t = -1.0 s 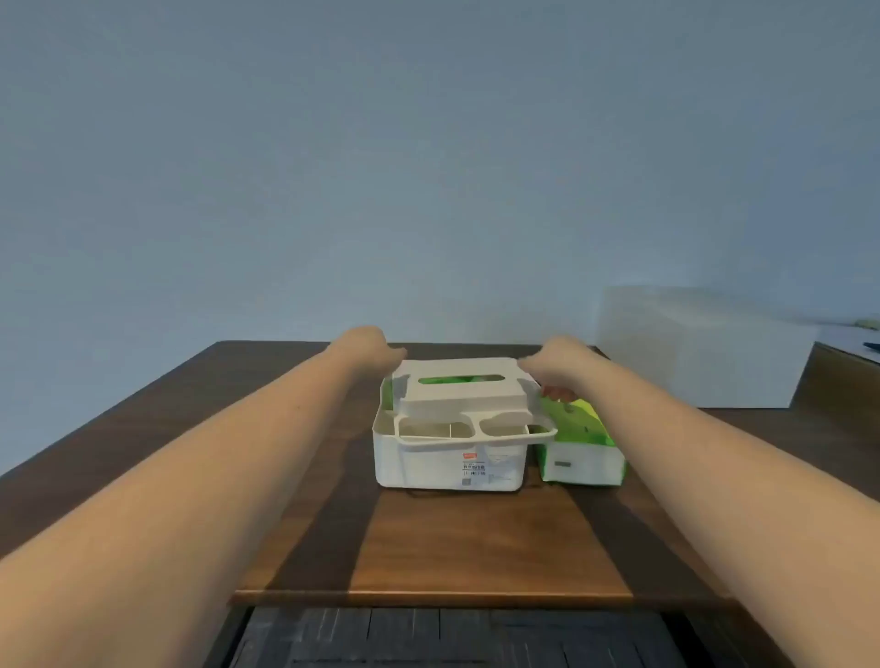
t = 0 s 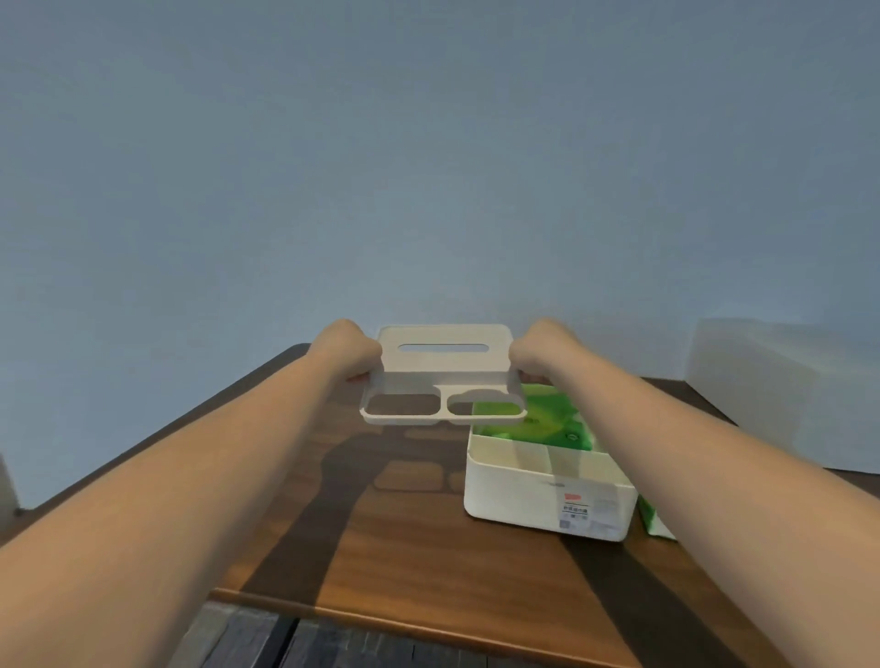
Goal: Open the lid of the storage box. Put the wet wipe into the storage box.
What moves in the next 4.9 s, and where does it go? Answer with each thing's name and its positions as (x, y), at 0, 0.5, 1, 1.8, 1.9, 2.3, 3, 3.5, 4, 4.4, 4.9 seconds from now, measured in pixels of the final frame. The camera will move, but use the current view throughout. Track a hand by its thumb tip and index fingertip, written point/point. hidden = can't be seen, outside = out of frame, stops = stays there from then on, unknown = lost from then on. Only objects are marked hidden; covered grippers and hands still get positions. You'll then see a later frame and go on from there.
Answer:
white slotted box lid: (444, 372) (364, 414) (354, 439) (374, 437) stops
flat green wipe pack: (536, 417) (536, 417) (536, 417) (536, 417) (536, 417) (542, 415) (532, 340) (487, 371) (460, 388) (474, 383) (474, 383)
thick green wipe pack: (655, 519) (655, 519) (655, 519) (655, 519) (655, 519) (696, 490) (691, 442) (579, 355) (543, 389) (547, 414) (554, 416)
left hand: (362, 365)/(364, 365) (299, 411)/(300, 418) (301, 425)/(298, 439) (394, 377)/(388, 387) (444, 369)/(437, 375) (518, 408)/(510, 388) (496, 331)/(494, 331) (448, 368)/(452, 363) (456, 395)/(453, 382) (442, 384)/(433, 363) (362, 381)/(353, 366)
right hand: (526, 365)/(523, 370) (441, 405)/(442, 413) (431, 446)/(437, 441) (504, 353)/(494, 354) (558, 350)/(549, 344) (634, 435)/(670, 426) (643, 428)/(664, 383) (574, 373)/(563, 305) (542, 406)/(507, 350) (546, 436)/(500, 390) (465, 389)/(463, 379)

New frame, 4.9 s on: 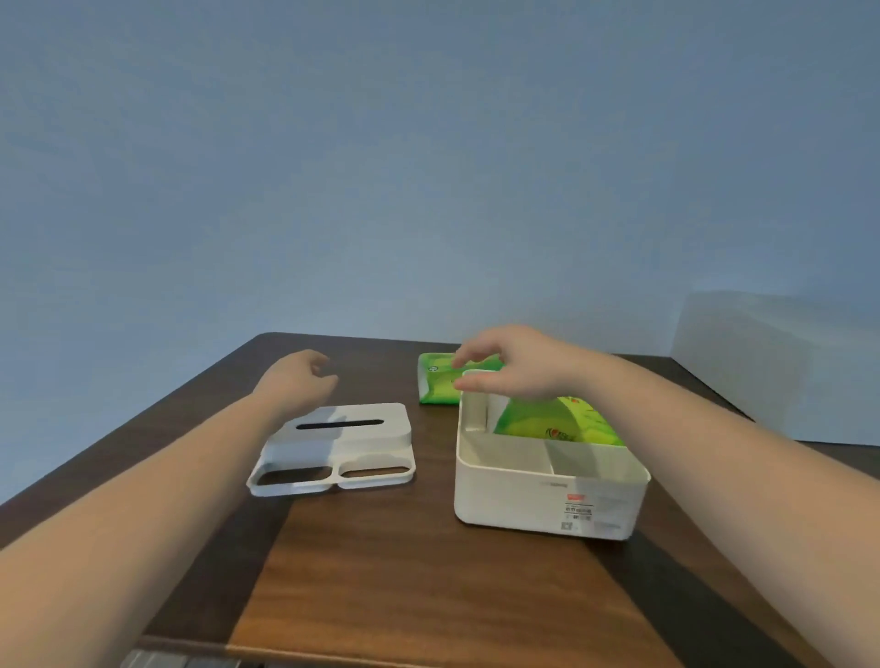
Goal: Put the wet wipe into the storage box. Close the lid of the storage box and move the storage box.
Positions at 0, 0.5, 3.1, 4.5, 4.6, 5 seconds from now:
white slotted box lid: (337, 443) (338, 444) (545, 416) (552, 420) (553, 420) (620, 391)
white storage box: (547, 466) (547, 466) (547, 466) (551, 477) (552, 478) (617, 445)
thick green wipe pack: (557, 419) (557, 419) (557, 419) (558, 404) (559, 405) (624, 373)
left hand: (334, 375)/(324, 358) (284, 417)/(271, 424) (461, 389)/(475, 380) (465, 439)/(471, 467) (467, 442)/(468, 466) (537, 405)/(535, 435)
right hand: (452, 383)/(449, 370) (397, 420)/(398, 424) (624, 411)/(619, 419) (624, 462)/(620, 465) (632, 469)/(621, 476) (691, 478)/(684, 460)

